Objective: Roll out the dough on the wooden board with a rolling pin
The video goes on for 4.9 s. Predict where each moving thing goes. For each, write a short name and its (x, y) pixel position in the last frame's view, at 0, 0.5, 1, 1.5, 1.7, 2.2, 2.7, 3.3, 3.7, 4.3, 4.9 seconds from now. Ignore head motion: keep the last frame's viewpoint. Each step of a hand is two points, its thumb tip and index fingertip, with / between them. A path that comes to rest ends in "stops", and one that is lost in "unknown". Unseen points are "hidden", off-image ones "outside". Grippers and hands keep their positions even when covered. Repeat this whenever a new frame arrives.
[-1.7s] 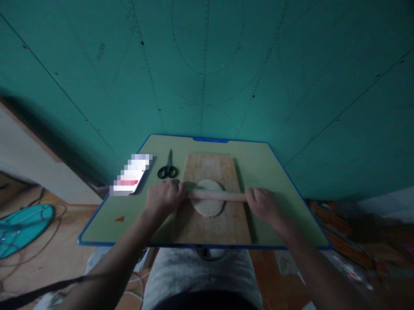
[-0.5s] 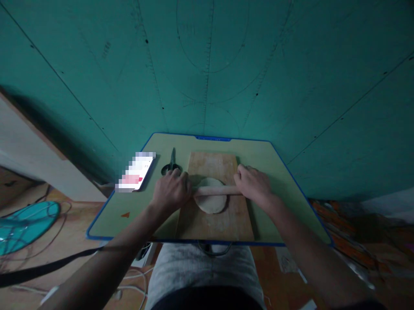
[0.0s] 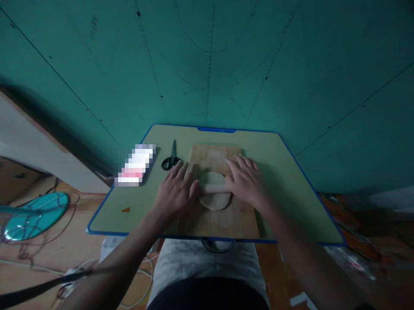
wooden rolling pin: (213, 188) (214, 205) (213, 184) (213, 189) (211, 202) (219, 184) (219, 177) (216, 201) (215, 187) (215, 181) (218, 192)
left hand: (198, 182)/(195, 167) (204, 222)/(197, 192) (199, 178)/(192, 161) (197, 184)/(194, 165) (198, 195)/(196, 174) (213, 166)/(207, 153) (217, 157)/(209, 149) (207, 215)/(202, 193) (212, 196)/(203, 178) (209, 189)/(203, 170) (211, 214)/(209, 190)
right hand: (230, 173)/(227, 161) (233, 192)/(226, 178) (224, 166)/(221, 157) (227, 175)/(226, 165) (222, 196)/(227, 179) (224, 184)/(231, 166) (230, 164)/(235, 157) (231, 210)/(230, 188) (221, 185)/(226, 168) (226, 168)/(225, 161) (231, 192)/(231, 174)

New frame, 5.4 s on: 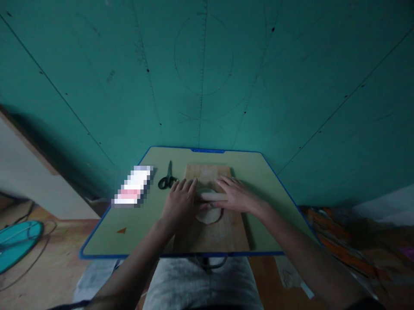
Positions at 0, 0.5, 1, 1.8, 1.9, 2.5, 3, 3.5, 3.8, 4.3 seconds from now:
wooden rolling pin: (208, 196) (204, 190) (200, 212) (204, 203) (203, 202) (205, 218) (206, 213) (206, 198) (207, 200) (208, 214)
left hand: (207, 203)/(199, 180) (203, 175)/(196, 165) (190, 215)/(189, 198) (197, 190)/(199, 179) (198, 189)/(199, 179) (199, 209)/(198, 193) (200, 207)/(197, 192) (197, 181)/(195, 180) (197, 184)/(192, 184) (196, 206)/(194, 195)
right hand: (211, 204)/(214, 180) (205, 212)/(205, 185) (206, 208)/(209, 192) (205, 194)/(204, 183) (205, 192)/(205, 181) (210, 216)/(207, 197) (212, 210)/(210, 191) (216, 177)/(214, 169) (218, 182)/(213, 173) (219, 205)/(216, 192)

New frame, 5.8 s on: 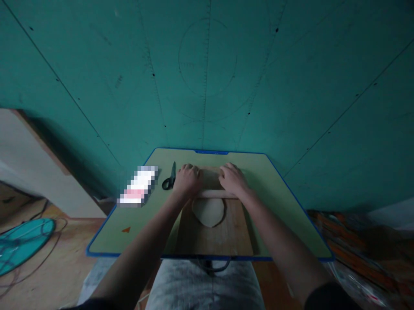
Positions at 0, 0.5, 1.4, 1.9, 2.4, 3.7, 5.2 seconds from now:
wooden rolling pin: (210, 194) (209, 196) (209, 209) (210, 195) (210, 191) (208, 206) (210, 195)
left hand: (201, 171)/(198, 173) (198, 181)/(193, 184) (193, 202)/(193, 192) (199, 179)/(193, 175) (199, 171)/(196, 170) (193, 198)/(190, 196) (198, 184)/(196, 182)
right hand: (222, 175)/(219, 172) (221, 176)/(220, 177) (219, 201)/(221, 201) (222, 177)/(221, 180) (221, 173)/(221, 172) (217, 201)/(217, 196) (222, 184)/(221, 185)

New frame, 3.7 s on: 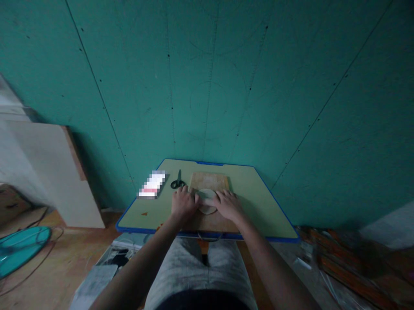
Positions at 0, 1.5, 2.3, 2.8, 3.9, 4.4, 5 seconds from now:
wooden rolling pin: (207, 202) (208, 195) (208, 198) (202, 207) (210, 211) (211, 212) (203, 208)
left hand: (196, 194)/(193, 194) (199, 185)/(197, 185) (201, 190)/(200, 191) (207, 188)/(208, 181) (221, 182)/(222, 182) (224, 187)/(225, 186) (207, 183)/(209, 185)
right hand: (214, 198)/(214, 197) (218, 186)/(217, 188) (216, 190)/(218, 191) (196, 239)/(193, 228) (202, 248)/(199, 221) (208, 245)/(202, 219) (190, 243)/(190, 247)

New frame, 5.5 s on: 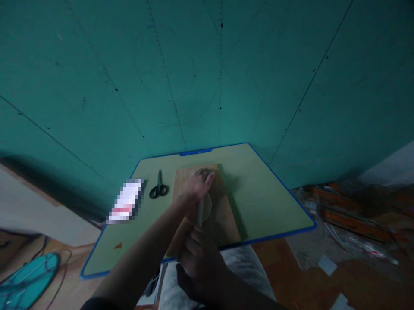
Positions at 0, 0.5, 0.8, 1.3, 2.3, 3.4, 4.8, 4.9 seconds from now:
wooden rolling pin: (199, 213) (207, 216) (208, 221) (204, 215) (209, 208) (196, 212) (201, 228) (202, 231)
flat round dough: (199, 207) (193, 201) (192, 202) (199, 207) (200, 212) (201, 208) (193, 204) (193, 203)
left hand: (212, 174)/(213, 175) (222, 171)/(222, 178) (223, 175)/(224, 181) (215, 178)/(217, 178) (210, 176)/(212, 174) (205, 178)/(208, 174) (224, 189)/(226, 181) (226, 190)/(227, 183)
right hand: (172, 269)/(175, 261) (203, 278)/(189, 254) (221, 292)/(209, 266) (184, 270)/(185, 266) (202, 240)/(203, 252) (148, 275)/(158, 265) (158, 290)/(151, 272) (160, 294)/(155, 276)

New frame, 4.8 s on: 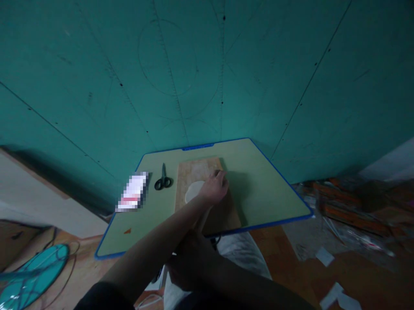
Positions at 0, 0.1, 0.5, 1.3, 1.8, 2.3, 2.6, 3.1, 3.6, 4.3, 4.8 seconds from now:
wooden rolling pin: (204, 216) (205, 219) (207, 222) (200, 206) (185, 201) (175, 201) (175, 202) (209, 210) (206, 212) (193, 206) (192, 205)
flat round dough: (196, 195) (196, 194) (196, 197) (196, 197) (204, 198) (201, 204) (204, 207) (211, 208) stops
left hand: (226, 181)/(227, 174) (227, 182)/(228, 175) (226, 186)/(231, 178) (204, 227)/(197, 212) (181, 215)/(177, 197) (173, 216)/(173, 204) (168, 214)/(173, 203) (192, 231)/(208, 224) (197, 228)/(206, 218) (176, 215)/(185, 208) (178, 220)/(184, 210)
right hand: (165, 269)/(158, 254) (167, 273)/(162, 257) (177, 276)/(175, 278) (206, 195)/(198, 182) (206, 189)/(197, 185) (199, 207)/(192, 192) (201, 212)/(197, 194) (224, 178)/(219, 168) (214, 185)/(207, 178) (195, 177)/(195, 179) (192, 179)/(192, 174)

